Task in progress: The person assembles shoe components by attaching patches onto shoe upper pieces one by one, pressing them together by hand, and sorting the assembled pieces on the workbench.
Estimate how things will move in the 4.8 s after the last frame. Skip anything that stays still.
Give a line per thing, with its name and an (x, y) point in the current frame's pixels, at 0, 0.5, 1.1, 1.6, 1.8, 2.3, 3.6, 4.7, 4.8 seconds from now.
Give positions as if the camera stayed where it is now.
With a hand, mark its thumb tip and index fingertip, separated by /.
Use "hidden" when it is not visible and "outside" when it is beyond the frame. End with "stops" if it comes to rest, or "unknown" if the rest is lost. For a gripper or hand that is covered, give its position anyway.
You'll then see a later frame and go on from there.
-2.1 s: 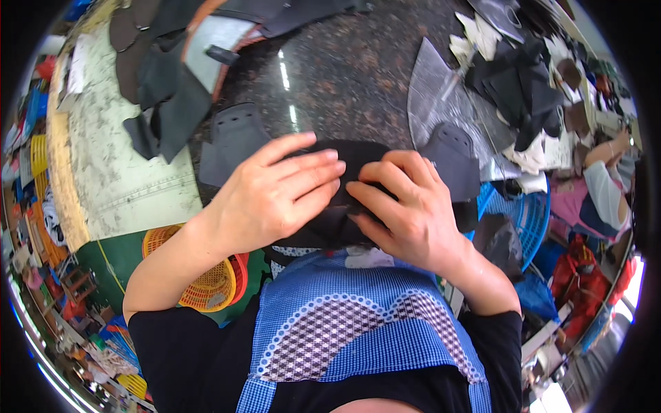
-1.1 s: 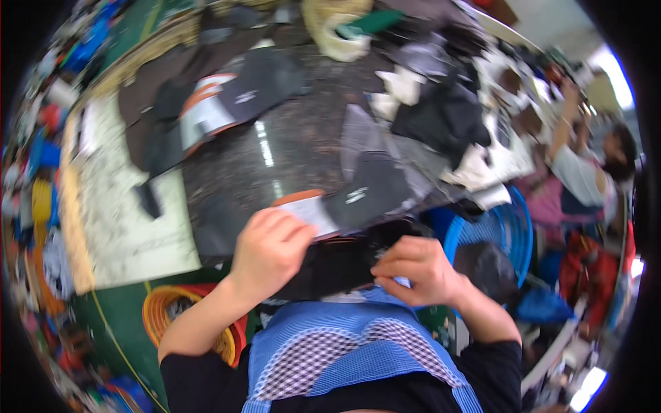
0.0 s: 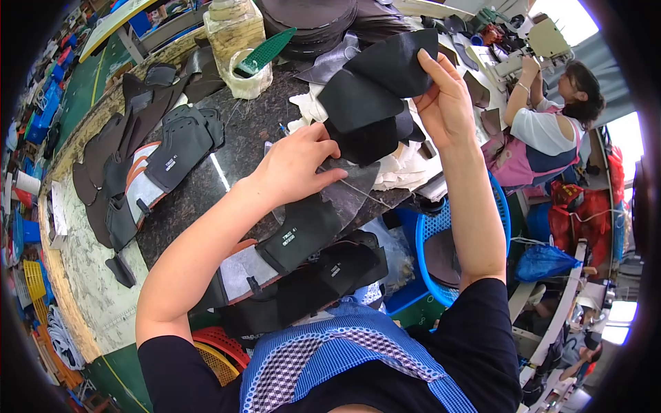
black shoe upper with white and orange heel: (246, 272) (246, 272) (246, 272) (247, 285) (255, 283) (263, 272) (298, 299) stops
black shoe upper with white and orange heel: (143, 184) (143, 184) (143, 184) (143, 184) (143, 184) (143, 184) (199, 228) (238, 270) (238, 270)
black fabric patch: (398, 64) (428, 55) (277, 162) (272, 252) (274, 252) (270, 258) (301, 301) stops
black fabric patch: hidden hidden hidden hidden hidden hidden (366, 133) (388, 58) (413, 55)
left hand: (338, 171)/(336, 156) (327, 142)/(320, 101) (237, 193)/(229, 181) (238, 292)/(245, 270) (244, 292)/(248, 269) (243, 295)/(248, 273) (184, 252)/(185, 242) (381, 135)/(366, 112) (385, 126)/(373, 106)
right hand: (423, 54)/(419, 52) (453, 52)/(448, 45) (331, 171)/(318, 158) (291, 270)/(278, 263) (292, 272)/(279, 263) (286, 281)/(266, 266) (377, 151)/(374, 136) (401, 26)/(397, 25) (428, 26)/(423, 26)

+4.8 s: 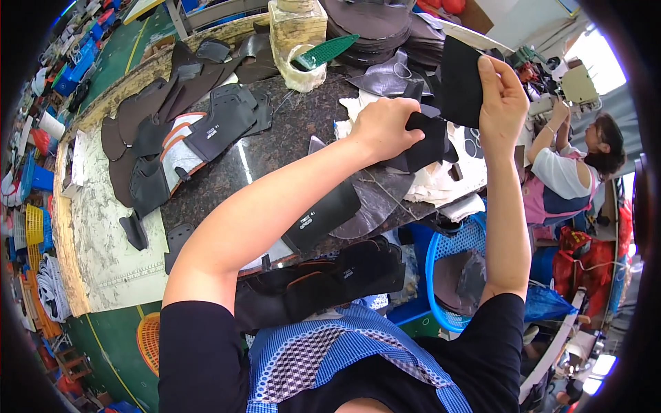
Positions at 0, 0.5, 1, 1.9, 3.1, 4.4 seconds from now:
black shoe upper with white and orange heel: (266, 253) (266, 253) (266, 253) (271, 257) (314, 292) (311, 297)
black shoe upper with white and orange heel: (181, 153) (181, 153) (181, 153) (181, 153) (184, 139) (276, 264)
black fabric patch: (421, 145) (420, 186) (368, 162) (280, 233) (314, 295) (314, 298)
black fabric patch: (460, 83) (495, 73) hidden hidden hidden hidden
left hand: (424, 142)/(415, 122) (428, 176)/(420, 159) (348, 145)/(346, 132) (252, 264)/(260, 244) (176, 165)/(171, 148) (357, 225)/(362, 190)
right hand: (477, 59)/(472, 58) (503, 65)/(495, 66) (376, 138)/(346, 155) (305, 251)/(296, 244) (334, 312)/(331, 301) (391, 181)/(391, 174)

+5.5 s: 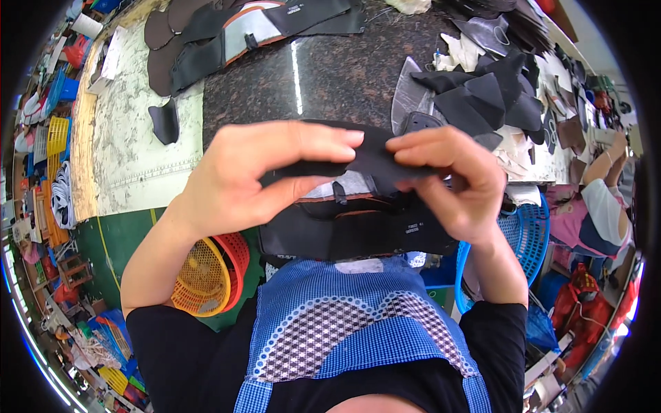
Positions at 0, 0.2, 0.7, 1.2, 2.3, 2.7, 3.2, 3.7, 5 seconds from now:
black shoe upper with white and orange heel: (339, 186) (335, 192) (340, 192) (329, 185) (355, 231) stops
black shoe upper with white and orange heel: (251, 28) (251, 28) (251, 28) (251, 28) (263, 38) (311, 144) (311, 169) stops
black fabric patch: (362, 157) (346, 164) (342, 170) (331, 170) (359, 235) stops
black fabric patch: hidden hidden hidden hidden (487, 98) (484, 95) (450, 95) (377, 117) (318, 144)
left hand: (313, 178)/(333, 161) (312, 202)/(336, 181) (322, 205)/(333, 184) (293, 200)/(312, 179) (244, 55)/(252, 36) (306, 178)/(309, 159) (450, 127)/(451, 115) (356, 146)/(370, 129) (262, 164)/(296, 145)
right hand: (417, 174)/(404, 159) (385, 193)/(377, 180) (376, 196)/(368, 181) (343, 205)/(341, 187) (493, 130)/(504, 109) (501, 118)/(513, 115) (480, 125)/(494, 116) (439, 121)/(436, 122) (357, 171)/(342, 151)

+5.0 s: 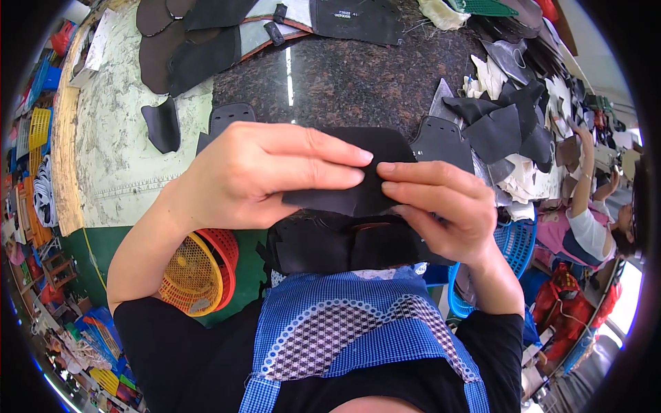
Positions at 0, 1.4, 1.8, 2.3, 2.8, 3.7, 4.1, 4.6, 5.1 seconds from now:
black shoe upper with white and orange heel: (336, 201) (375, 247) (362, 244) (362, 244) (362, 244) (362, 244) (362, 244) (362, 244) hidden
black shoe upper with white and orange heel: (281, 12) (284, 10) (271, 32) outside (338, 168) (350, 191) (350, 191) (344, 193) (370, 245)
black shoe upper with white and orange heel: (266, 37) (266, 37) (266, 37) (266, 37) (266, 37) (266, 37) (266, 37) (266, 37) (260, 2)
black fabric patch: (356, 170) (374, 250) (366, 247) (366, 247) (366, 247) (366, 247) (366, 247) (366, 247) hidden
black fabric patch: (494, 134) (494, 134) (494, 134) (523, 126) (555, 150) (359, 160) (359, 168) (349, 175) (374, 249)
left hand: (296, 191)/(343, 177) (274, 37)/(282, 7) (273, 48)/(269, 23) outside (339, 203)/(350, 186) (331, 198)/(356, 181) (339, 203)/(351, 187) (324, 196)/(316, 184) (249, 15)/(257, 1)
right hand: (398, 203)/(390, 187) (388, 274)/(392, 266) (495, 178)/(501, 160) (542, 142)/(546, 128) (574, 157)/(570, 144) (398, 201)/(394, 188) (394, 204)/(391, 191) (368, 217)/(370, 203) (408, 263)/(416, 252)

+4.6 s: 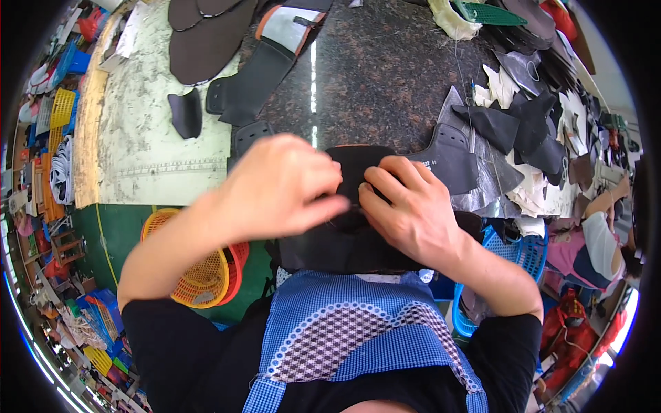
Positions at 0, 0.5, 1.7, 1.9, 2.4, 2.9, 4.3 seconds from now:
black shoe upper with white and orange heel: (351, 191) (374, 246) stops
black shoe upper with white and orange heel: (289, 28) (276, 6) (335, 168) (335, 168) (335, 168) (335, 168) (345, 175)
black fabric patch: (356, 173) (379, 250) stops
black fabric patch: (491, 124) (491, 124) (474, 110) (442, 101) (427, 130) (430, 88) (362, 150)
left hand: (329, 189)/(322, 177) (268, 17)/(274, 5) (432, 101)/(462, 92) (421, 112)/(450, 105) (425, 172)/(422, 174) (405, 80)/(406, 49) (328, 181)/(344, 166)
right hand: (371, 213)/(373, 198) (409, 264)/(418, 253) (510, 100)/(515, 74) (479, 127)/(483, 91) (448, 157)/(451, 151) (482, 100)/(477, 106) (397, 185)/(389, 168)

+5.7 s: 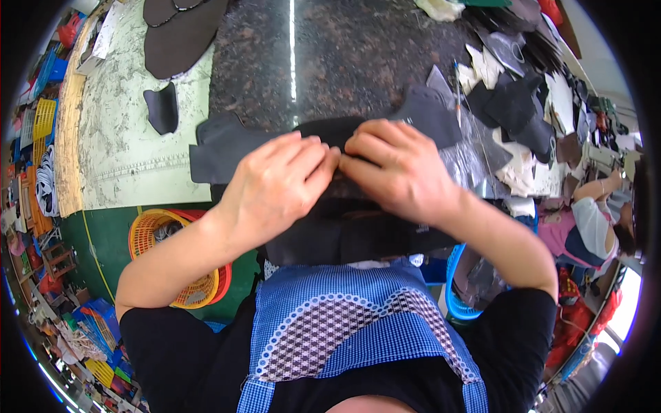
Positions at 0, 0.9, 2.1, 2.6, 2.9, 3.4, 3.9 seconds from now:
stack of assembled shoe uppers: (356, 241) (406, 233) (515, 284) (508, 255) (483, 250) (480, 257) (480, 257)
left hand: (313, 173)/(328, 156) (346, 262)/(358, 240) (429, 319)/(455, 254) (454, 260)/(483, 236) (356, 148)/(361, 124) outside (262, 74)/(309, 38)
right hand: (361, 179)/(355, 163) (449, 251)/(434, 227) (426, 353)/(493, 274) (516, 259)/(510, 247) (481, 223)/(480, 223) (521, 257)/(519, 255) (572, 193)/(571, 186)

